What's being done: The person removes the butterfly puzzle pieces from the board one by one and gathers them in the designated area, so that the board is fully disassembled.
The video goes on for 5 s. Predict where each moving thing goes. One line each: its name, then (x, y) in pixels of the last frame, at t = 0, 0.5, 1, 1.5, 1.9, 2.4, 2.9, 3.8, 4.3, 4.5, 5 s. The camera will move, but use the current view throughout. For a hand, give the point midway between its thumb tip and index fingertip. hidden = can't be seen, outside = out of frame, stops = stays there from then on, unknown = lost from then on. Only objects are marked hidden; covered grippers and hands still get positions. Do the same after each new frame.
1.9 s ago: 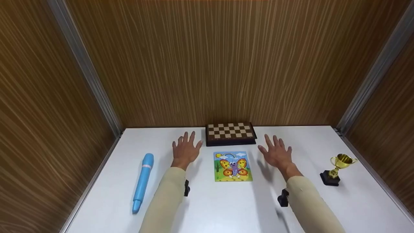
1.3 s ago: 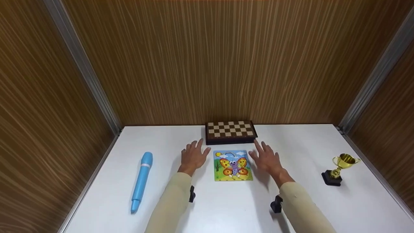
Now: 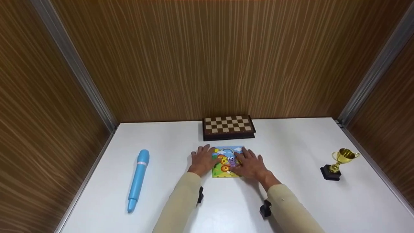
puzzle piece with yellow sun: (218, 151) (218, 151) (218, 151) (218, 150) (218, 150) (218, 149) (214, 146) (219, 171) (218, 179) (218, 182) (218, 188)
left hand: (221, 152) (221, 152) (221, 153) (221, 152) (221, 151) (222, 149) (216, 144) (219, 163) (219, 172) (219, 176) (218, 180)

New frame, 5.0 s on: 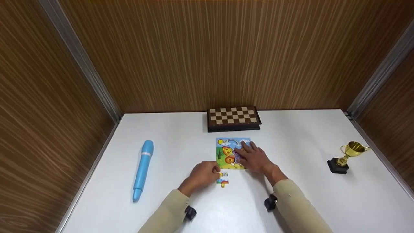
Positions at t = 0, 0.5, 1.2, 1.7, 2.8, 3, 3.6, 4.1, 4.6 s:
left hand: (222, 171) (227, 161) (230, 150) (231, 145) (233, 143) (233, 143) (233, 143) (235, 139) (234, 139)

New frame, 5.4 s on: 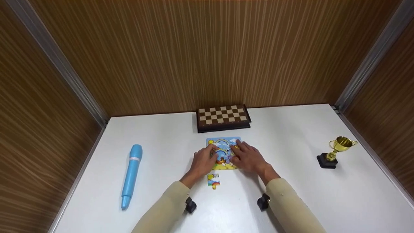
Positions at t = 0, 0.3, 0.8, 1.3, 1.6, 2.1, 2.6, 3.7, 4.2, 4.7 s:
blue puzzle piece with rainbow: (222, 155) (221, 160) (226, 171) (229, 178) stops
left hand: (221, 150) (221, 155) (226, 166) (228, 172) (228, 174) (229, 169) (224, 153) (234, 146) stops

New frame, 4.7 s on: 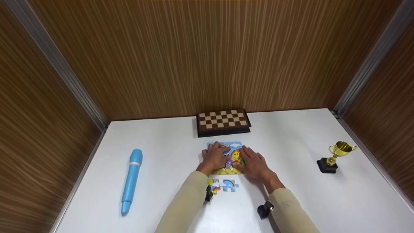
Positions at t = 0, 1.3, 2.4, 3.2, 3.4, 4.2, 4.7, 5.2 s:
puzzle piece with white cloud: (235, 146) (235, 146) (234, 145) (233, 150) (233, 151) (232, 154) (232, 154) (229, 151)
left hand: (234, 150) (235, 149) (233, 142) (234, 148) (235, 151) stops

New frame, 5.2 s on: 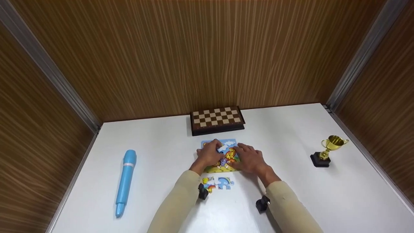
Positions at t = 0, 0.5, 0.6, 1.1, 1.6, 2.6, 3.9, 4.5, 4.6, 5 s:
puzzle piece with white cloud: (224, 149) (222, 151) (222, 152) (222, 163) (230, 176) (241, 184) stops
left hand: (227, 149) (224, 148) (224, 149) (225, 158) (231, 170) (240, 174) (214, 154) stops

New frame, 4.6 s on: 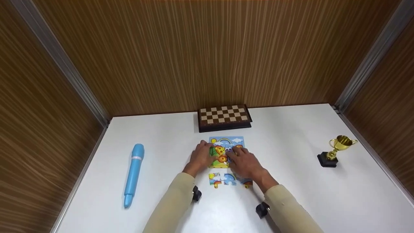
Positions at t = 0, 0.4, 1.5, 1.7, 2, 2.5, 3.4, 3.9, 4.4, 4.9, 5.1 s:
puzzle piece with yellow wing and tree: (217, 151) (217, 150) (218, 150) (218, 151) (218, 150) (218, 150) (217, 156) (215, 172) (215, 188) (217, 193) (217, 193)
left hand: (219, 149) (219, 149) (217, 148) (217, 148) (217, 148) (216, 147) (212, 154) (214, 168) (213, 184) (216, 188) (214, 184)

